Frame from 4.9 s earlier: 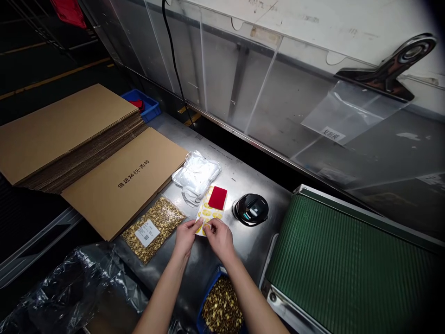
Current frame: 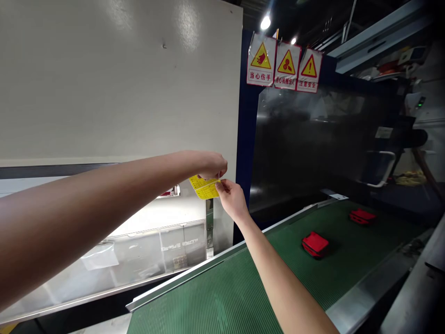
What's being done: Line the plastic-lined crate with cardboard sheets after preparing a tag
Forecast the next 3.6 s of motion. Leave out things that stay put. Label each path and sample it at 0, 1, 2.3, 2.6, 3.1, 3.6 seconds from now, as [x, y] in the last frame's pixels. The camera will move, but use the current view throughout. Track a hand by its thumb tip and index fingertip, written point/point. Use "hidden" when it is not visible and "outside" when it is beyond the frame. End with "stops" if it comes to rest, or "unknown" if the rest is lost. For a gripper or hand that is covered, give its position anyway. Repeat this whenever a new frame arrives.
yellow paper tag: [205, 186] [207, 185] outside hidden hidden hidden
left hand: [211, 176]/[218, 181] [215, 175]/[217, 181] outside unknown
right hand: [216, 182]/[213, 188] [212, 188]/[215, 194] outside unknown

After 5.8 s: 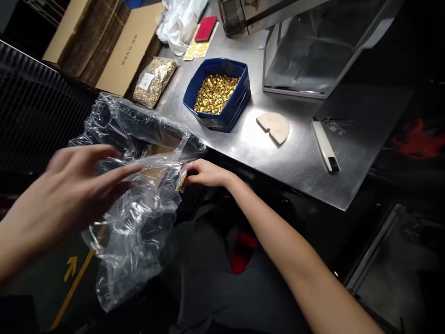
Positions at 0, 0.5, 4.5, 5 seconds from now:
clear plastic liner bag: [129, 181] [132, 174] [151, 192] [151, 192]

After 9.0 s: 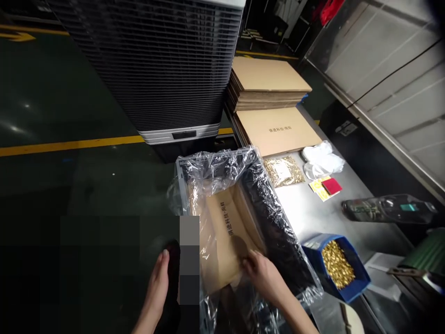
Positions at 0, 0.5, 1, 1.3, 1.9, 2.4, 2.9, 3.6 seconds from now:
brown cardboard sheet: [228, 237] [228, 230] [227, 233] [228, 229] [229, 229] [229, 228] [227, 224] [225, 221]
left hand: [165, 250]/[166, 249] [171, 234]/[169, 238] [168, 240]/[167, 246] [160, 245]/[161, 251] [160, 244]/[161, 250] [155, 259]/[146, 261] [211, 275]/[190, 261] [202, 270]/[186, 262]
right hand: [245, 261]/[241, 262] [207, 275]/[204, 273] [206, 271]/[200, 267] [209, 273]/[203, 268] [222, 276]/[216, 268] [219, 280]/[215, 270] [216, 276]/[206, 278] [226, 246]/[225, 237]

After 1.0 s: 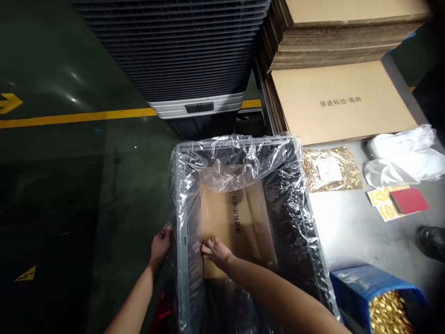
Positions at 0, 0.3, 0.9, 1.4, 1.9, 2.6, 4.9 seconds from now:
brown cardboard sheet: [236, 227] [237, 223] [239, 223] [239, 221] [237, 217] [235, 215] hidden
left hand: [173, 226]/[172, 230] [165, 229]/[166, 234] [164, 229]/[166, 234] [151, 252]/[145, 249] [205, 290]/[181, 273] [196, 281]/[181, 265] [195, 243]/[179, 234]
right hand: [209, 260]/[204, 255] [212, 265]/[206, 258] [224, 269]/[219, 259] [221, 271]/[219, 261] [219, 267]/[208, 266] [233, 242]/[232, 232] unknown

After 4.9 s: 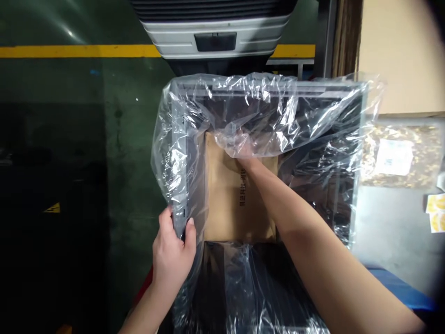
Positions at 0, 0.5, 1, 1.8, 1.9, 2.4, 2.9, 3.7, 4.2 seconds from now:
clear plastic liner bag: [261, 195] [261, 195] [261, 195] [243, 213] [238, 210] [249, 197] [251, 227] [234, 215] hidden
brown cardboard sheet: hidden hidden [236, 204] [239, 220] [240, 217] [250, 234] [256, 294] outside hidden
left hand: [191, 220]/[174, 207] [191, 219]/[177, 208] [169, 204]/[138, 174] [196, 54]/[200, 75] [195, 48]/[200, 67] [165, 108]/[167, 109] [164, 130]/[189, 128] [405, 248]/[427, 213] unknown

